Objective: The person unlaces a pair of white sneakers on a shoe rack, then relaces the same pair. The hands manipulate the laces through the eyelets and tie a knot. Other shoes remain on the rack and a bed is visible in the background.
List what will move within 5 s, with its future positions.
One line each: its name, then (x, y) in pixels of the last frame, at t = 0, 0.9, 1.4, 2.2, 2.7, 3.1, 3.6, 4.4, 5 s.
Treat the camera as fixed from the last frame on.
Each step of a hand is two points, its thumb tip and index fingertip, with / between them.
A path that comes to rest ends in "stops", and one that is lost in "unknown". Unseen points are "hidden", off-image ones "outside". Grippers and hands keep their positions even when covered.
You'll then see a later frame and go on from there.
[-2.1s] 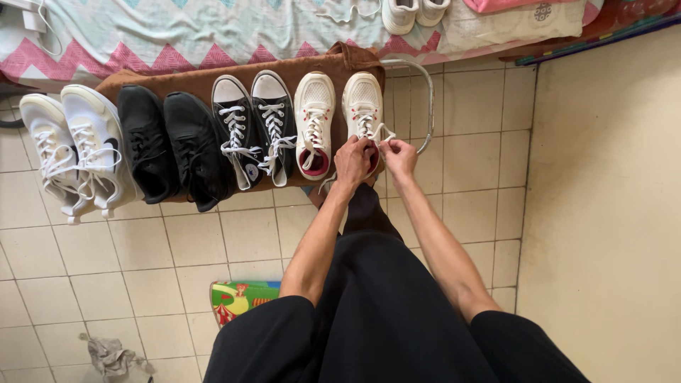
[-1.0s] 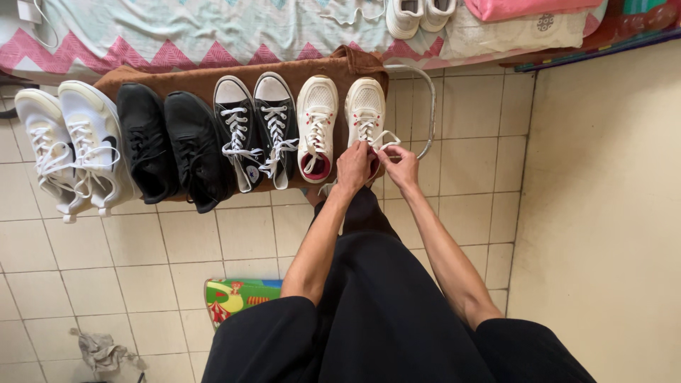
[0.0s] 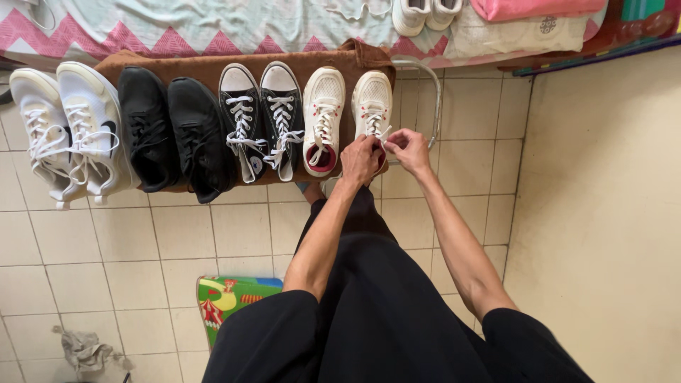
left hand: (380, 149)/(376, 144) (344, 183)/(340, 176) (326, 224)/(330, 221) (366, 140)/(368, 124) (364, 142)/(368, 131) (378, 149)/(376, 142) (374, 149)/(370, 141) (371, 154)/(373, 150) (357, 145)/(353, 136)
right hand: (387, 143)/(387, 139) (385, 154)/(393, 148) (383, 154)/(389, 138) (378, 144)/(379, 139) (379, 145)/(382, 139) (382, 138)/(387, 135) (379, 144)/(382, 140) (377, 155)/(385, 142) (389, 147)/(395, 149)

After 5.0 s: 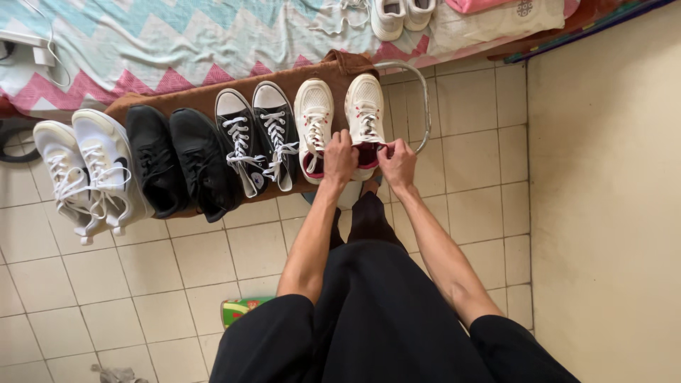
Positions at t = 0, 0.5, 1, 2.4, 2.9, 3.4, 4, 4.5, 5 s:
cream sneaker with red lining: (365, 120) (365, 120) (364, 122) (367, 140) (368, 135) (366, 128) (366, 126) (366, 120) (363, 121)
left hand: (351, 147)/(346, 139) (364, 156)/(349, 145) (355, 167)/(347, 163) (370, 117)/(359, 121) (366, 128)/(366, 123) (352, 115)/(354, 114) (338, 142)/(351, 121) (356, 143)/(350, 142) (336, 137)/(339, 136)
right hand: (382, 145)/(387, 146) (369, 161)/(384, 154) (362, 187)/(366, 186) (385, 123)/(383, 123) (385, 115)/(374, 111) (393, 106)/(386, 103) (387, 149)/(390, 126) (376, 139)/(380, 137) (386, 138)/(387, 138)

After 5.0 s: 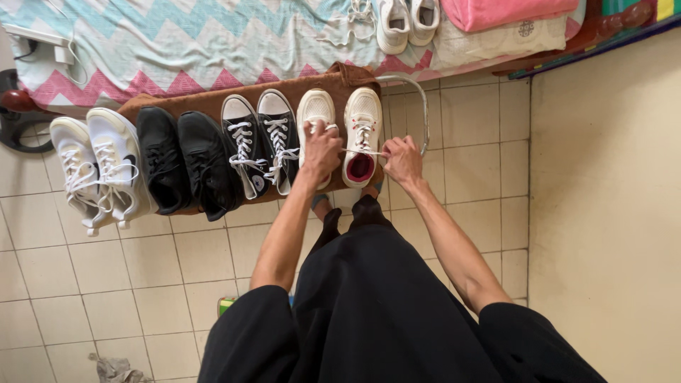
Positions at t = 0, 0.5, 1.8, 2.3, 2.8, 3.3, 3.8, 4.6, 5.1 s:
left hand: (336, 149)/(339, 149) (359, 141)/(355, 147) (366, 155)/(361, 142) (365, 144)/(360, 143) (359, 149)/(357, 145) (358, 158)/(367, 150) (357, 153)/(361, 151) (347, 162)/(349, 154) (348, 166)/(353, 161)
right hand: (384, 153)/(385, 153) (378, 148)/(375, 151) (370, 146)/(370, 141) (370, 138)/(370, 139) (363, 153)/(367, 151) (366, 155)/(365, 144) (370, 150)/(367, 153) (387, 142)/(381, 150) (383, 140)/(386, 146)

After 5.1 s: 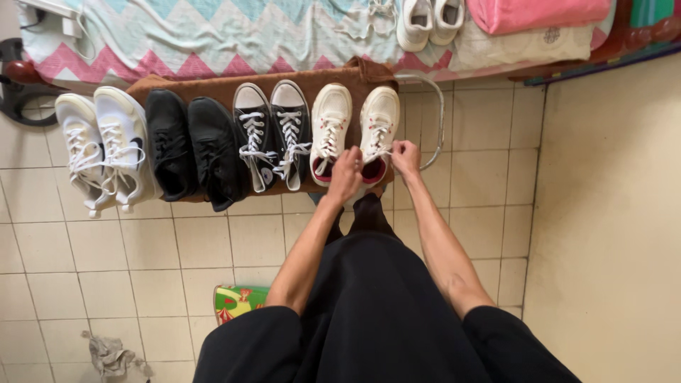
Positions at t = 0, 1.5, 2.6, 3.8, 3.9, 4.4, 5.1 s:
cream sneaker with red lining: (378, 132) (496, 33) stops
white sneaker with gray swoosh: (415, 21) (415, 21) outside (350, 49) (343, 42) (379, 13) (394, 39)
white shoelace: (376, 19) (376, 19) (376, 19) outside outside outside outside
left hand: (356, 164)/(361, 159) (329, 58)/(324, 52) (397, 35)/(379, 10) (346, 69)/(337, 58) (342, 70)/(332, 58) (371, 46)/(363, 22) (387, 73)/(371, 46)
right hand: (392, 140)/(394, 146) (385, 55)/(388, 47) (410, 45)/(406, 27) (361, 49)/(351, 44) (366, 47)/(359, 40) (361, 34)/(371, 35) outside

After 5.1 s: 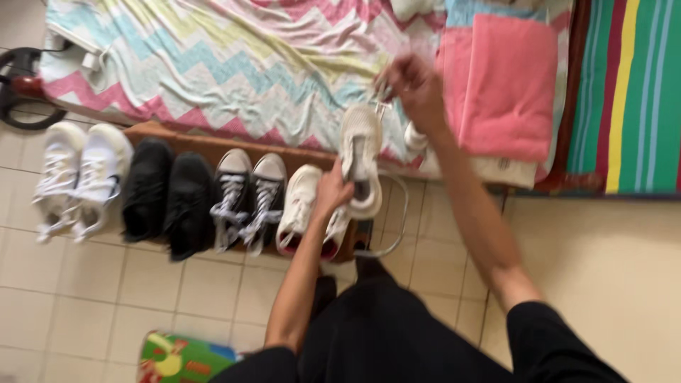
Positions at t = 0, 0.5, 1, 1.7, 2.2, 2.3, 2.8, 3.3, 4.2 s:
white sneaker with gray swoosh: (361, 157) (387, 175) (381, 177) (366, 191) (370, 192) stops
white shoelace: (382, 94) (417, 166) (476, 192) (550, 343) (468, 267) (459, 259) (416, 213) (333, 144) (353, 215)
left hand: (350, 183)/(340, 154) (368, 210)/(362, 184) (369, 214)/(358, 192) (356, 221)/(350, 201) (365, 221)/(351, 203) (379, 221)/(356, 200) (412, 217)/(406, 220) (216, 120)/(227, 133) (355, 208)/(337, 209)
right hand: (387, 66)/(388, 69) (512, 116)/(486, 125) outside (633, 331)/(660, 327) (501, 264)/(508, 251) (492, 255)/(500, 243) (431, 224)/(442, 225) (423, 219)/(422, 218) (349, 216)/(350, 185)

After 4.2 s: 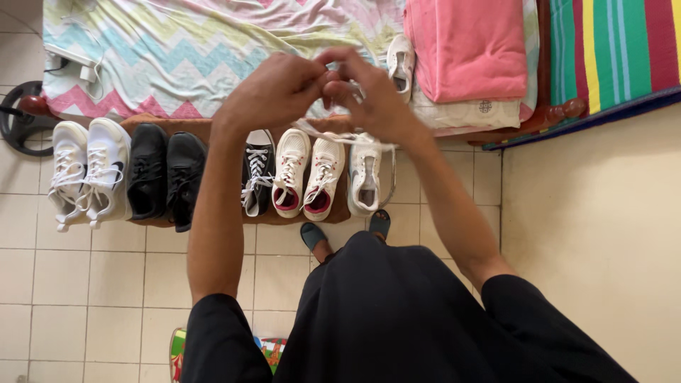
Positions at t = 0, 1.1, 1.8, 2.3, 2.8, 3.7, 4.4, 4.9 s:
white shoelace: (338, 134) (262, 136) (409, 57) (380, 123) (372, 125) (371, 126) (373, 125) (379, 132)
left hand: (327, 81)/(316, 93) (16, 63)/(14, 57) (296, 73)/(307, 81) (356, 139)/(359, 137) (356, 155)/(353, 147) (360, 148)/(355, 149) (366, 152)/(362, 153) (363, 158)/(356, 139)
right hand: (323, 85)/(321, 67) (487, 191)/(488, 206) (466, 121)/(450, 129) (393, 140)/(389, 142) (385, 158)/(385, 156) (382, 162)/(382, 162) (375, 160)/(376, 159) (381, 160)/(383, 158)

